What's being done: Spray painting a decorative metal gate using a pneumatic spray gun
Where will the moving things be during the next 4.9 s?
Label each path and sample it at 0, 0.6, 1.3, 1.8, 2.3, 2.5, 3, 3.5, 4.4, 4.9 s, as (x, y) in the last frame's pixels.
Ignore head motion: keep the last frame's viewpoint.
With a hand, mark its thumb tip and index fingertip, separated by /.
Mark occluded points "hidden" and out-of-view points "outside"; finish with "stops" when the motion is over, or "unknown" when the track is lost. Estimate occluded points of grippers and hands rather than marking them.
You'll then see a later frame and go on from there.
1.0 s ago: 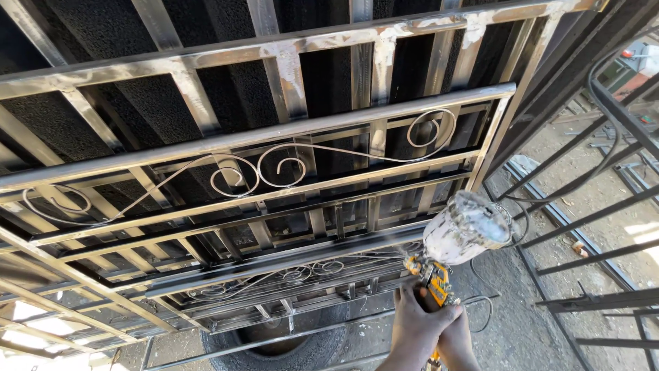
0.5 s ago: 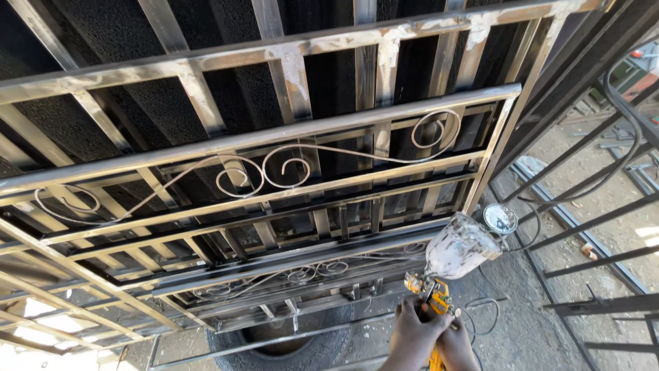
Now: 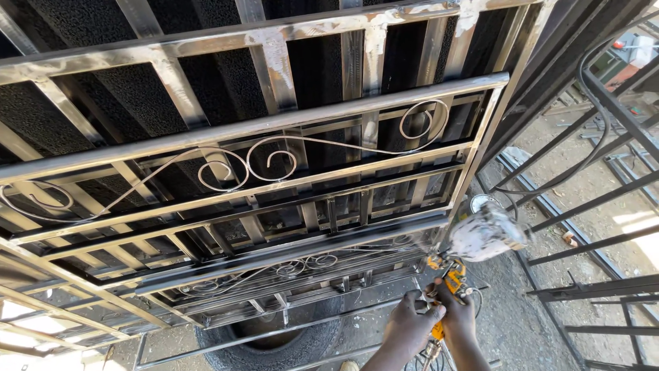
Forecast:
orange pneumatic spray gun with white paint cup: (455, 266) (473, 261) (404, 265) (415, 267) (309, 284) (262, 290) (204, 298) (317, 281) (371, 277) (292, 289)
left hand: (443, 306)/(424, 297) (451, 300)/(432, 293) (393, 282)/(386, 294) (389, 290)/(378, 296) (296, 307)/(293, 314) (247, 313)/(246, 322) (186, 321)/(192, 330) (256, 321)/(256, 328) (301, 317)/(299, 323) (263, 315)/(262, 326)
right hand: (442, 280)/(439, 281) (453, 271)/(452, 274) (394, 294)/(392, 288) (390, 285)/(391, 280) (293, 311)/(299, 308) (250, 319)/(262, 316) (204, 330)/(222, 326) (294, 295)/(306, 291) (348, 287)/(356, 290) (274, 306)/(282, 307)

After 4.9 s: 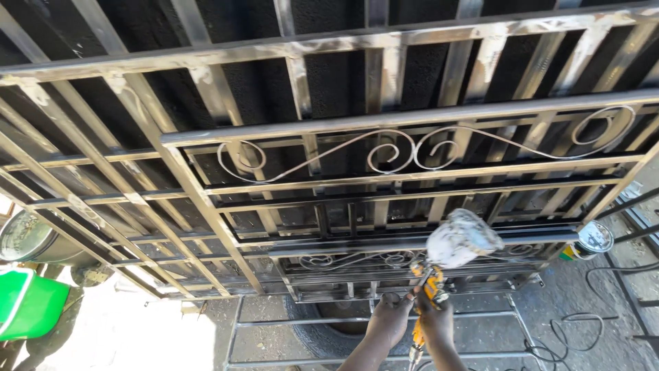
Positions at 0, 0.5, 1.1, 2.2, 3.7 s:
orange pneumatic spray gun with white paint cup: (435, 273) (314, 275) (265, 278) (303, 279) (235, 269)
left hand: (411, 292)/(401, 303) (307, 295)/(302, 309) (255, 297)/(247, 301) (279, 301)/(280, 315) (208, 291)/(231, 292)
right hand: (415, 287)/(417, 290) (299, 298)/(307, 300) (255, 305)/(262, 309) (287, 296)/(294, 297) (225, 291)/(235, 286)

